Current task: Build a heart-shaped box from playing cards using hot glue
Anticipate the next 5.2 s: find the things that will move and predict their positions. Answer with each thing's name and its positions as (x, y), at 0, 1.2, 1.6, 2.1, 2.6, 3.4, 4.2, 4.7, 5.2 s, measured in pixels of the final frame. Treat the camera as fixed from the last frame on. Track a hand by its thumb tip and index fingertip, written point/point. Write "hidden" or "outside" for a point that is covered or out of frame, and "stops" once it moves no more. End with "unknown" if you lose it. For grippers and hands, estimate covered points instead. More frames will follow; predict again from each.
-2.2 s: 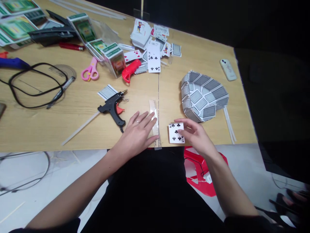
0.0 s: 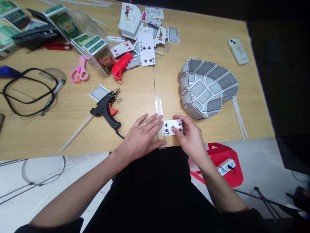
five of clubs playing card: (172, 127) (171, 127) (165, 127) (158, 129) (159, 129) (180, 123) (182, 144) (178, 142) (174, 123)
heart-shaped playing card box: (208, 87) (208, 87) (208, 87) (208, 87) (208, 87) (208, 87) (208, 87) (206, 89) (213, 91)
left hand: (164, 142)/(165, 123) (164, 142)/(163, 130) (164, 142)/(164, 129) (164, 141)/(164, 123) (164, 142)/(164, 125) (158, 129)/(162, 120) (174, 154)/(181, 140) (183, 154)/(183, 121) (180, 127)/(175, 111)
right hand: (173, 128)/(173, 117) (169, 128)/(171, 119) (161, 133)/(162, 125) (167, 127)/(164, 122) (171, 130)/(166, 124) (173, 136)/(179, 119) (185, 155)/(186, 131) (202, 117)/(198, 111) (204, 114)/(201, 116)

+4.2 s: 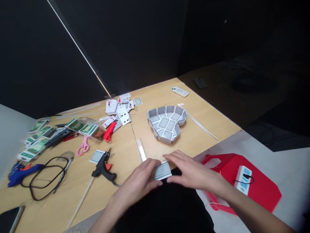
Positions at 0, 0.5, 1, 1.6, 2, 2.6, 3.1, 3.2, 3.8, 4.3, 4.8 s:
five of clubs playing card: (163, 171) (157, 170) (148, 156) (143, 154) (144, 154) (143, 157) (141, 158) (141, 158) (134, 138) (146, 134) (151, 138)
heart-shaped playing card box: (166, 123) (166, 123) (167, 123) (166, 126) (167, 126) (166, 128) (165, 127) (165, 127) (167, 128) (162, 137) (163, 138)
left hand: (161, 183)/(162, 167) (161, 178)/(157, 152) (149, 158)/(149, 147) (141, 163)/(142, 149) (145, 159)/(142, 148) (138, 155)/(146, 153) (135, 154)/(145, 151) (135, 154)/(146, 152) (132, 152)/(137, 127) (140, 144)/(151, 125) (150, 149)/(159, 131)
right hand: (167, 179)/(161, 158) (173, 142)/(169, 139) (167, 141)/(168, 142) (161, 139)/(161, 138) (161, 141)/(160, 140) (165, 140)/(160, 140) (164, 140)/(157, 137) (164, 140)/(157, 137) (169, 142)/(161, 139) (168, 149)/(164, 139) (169, 148)/(163, 132)

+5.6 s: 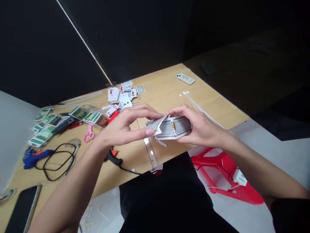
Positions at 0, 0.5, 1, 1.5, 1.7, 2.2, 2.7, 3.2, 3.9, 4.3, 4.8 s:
five of clubs playing card: (158, 126) (158, 127) (157, 128) (157, 129) (157, 129) (154, 124) (152, 126) (154, 128) (161, 126) (161, 117) (164, 106)
heart-shaped playing card box: (170, 127) (171, 127) (171, 128) (171, 128) (171, 128) (174, 126) (174, 127) (173, 127) (173, 125) (173, 117) (175, 111)
left hand: (158, 134)/(168, 120) (159, 139)/(168, 120) (158, 141)/(169, 121) (158, 141)/(168, 121) (158, 141)/(169, 121) (166, 146)/(170, 117) (158, 123)/(170, 121) (160, 127)/(171, 122) (160, 137)/(169, 118) (160, 127)/(165, 115) (157, 120)/(167, 111)
right hand: (174, 137)/(167, 117) (173, 138)/(168, 118) (174, 139)/(167, 121) (169, 149)/(166, 119) (169, 146)/(167, 120) (171, 142)/(172, 114) (170, 144)/(172, 122) (170, 143)/(172, 123) (169, 136)/(172, 115) (173, 127)/(168, 107) (169, 121)/(170, 99)

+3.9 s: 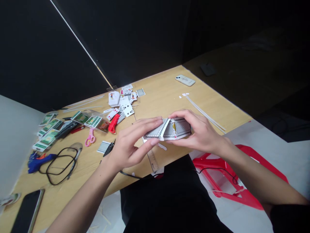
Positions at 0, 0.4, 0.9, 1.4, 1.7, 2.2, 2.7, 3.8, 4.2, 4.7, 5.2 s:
five of clubs playing card: (158, 131) (158, 121) (161, 111) (162, 111) (161, 112) (162, 114) (161, 114) (164, 110) (165, 111) (164, 117) (164, 115)
heart-shaped playing card box: (171, 129) (170, 121) (173, 115) (174, 118) (174, 119) (174, 122) (174, 122) (174, 131) (175, 126) (174, 128) (167, 147)
left hand: (158, 143)/(165, 123) (158, 131)/(161, 120) (155, 125)/(164, 116) (156, 127)/(166, 123) (156, 130)/(164, 126) (152, 132)/(166, 125) (154, 131)/(162, 130) (153, 123)/(157, 124) (155, 125)/(161, 126) (158, 132)/(162, 130) (151, 117)/(160, 115)
right hand: (168, 141)/(170, 119) (171, 131)/(165, 111) (167, 125)/(167, 103) (167, 126)/(169, 104) (166, 127)/(169, 105) (166, 128)/(170, 106) (166, 128)/(169, 107) (165, 129)/(172, 103) (164, 129)/(171, 103) (166, 138)/(170, 109) (169, 124)/(168, 110)

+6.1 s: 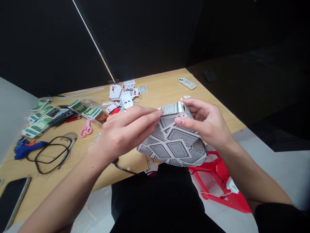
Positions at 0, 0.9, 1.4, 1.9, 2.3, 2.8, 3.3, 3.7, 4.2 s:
five of clubs playing card: (170, 111) (168, 113) (166, 120) (159, 129) (161, 130) (163, 118) stops
heart-shaped playing card box: (173, 137) (176, 125) (176, 124) (170, 129) (172, 129) (186, 115) (186, 110) (185, 109) (187, 107)
left hand: (155, 122)/(166, 118) (159, 128)/(170, 129) (165, 136)/(170, 128) (162, 148)/(166, 119) (163, 146)/(168, 121) (158, 126)/(150, 108) (168, 130)/(158, 117) (168, 131)/(157, 118) (168, 129)/(159, 118)
right hand: (173, 124)/(176, 106) (167, 132)/(173, 107) (167, 141)/(171, 110) (165, 150)/(166, 117) (164, 148)/(166, 118) (165, 129)/(167, 114) (165, 131)/(165, 113) (164, 133)/(163, 115) (164, 133)/(163, 114)

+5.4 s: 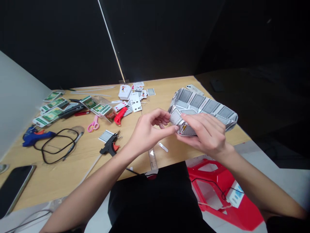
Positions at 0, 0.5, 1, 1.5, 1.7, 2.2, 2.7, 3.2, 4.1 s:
right hand: (176, 132)/(181, 117) (175, 132)/(179, 119) (176, 133)/(178, 121) (176, 133)/(176, 123) (175, 135)/(173, 125) (176, 135)/(176, 124) (176, 135)/(179, 122) stops

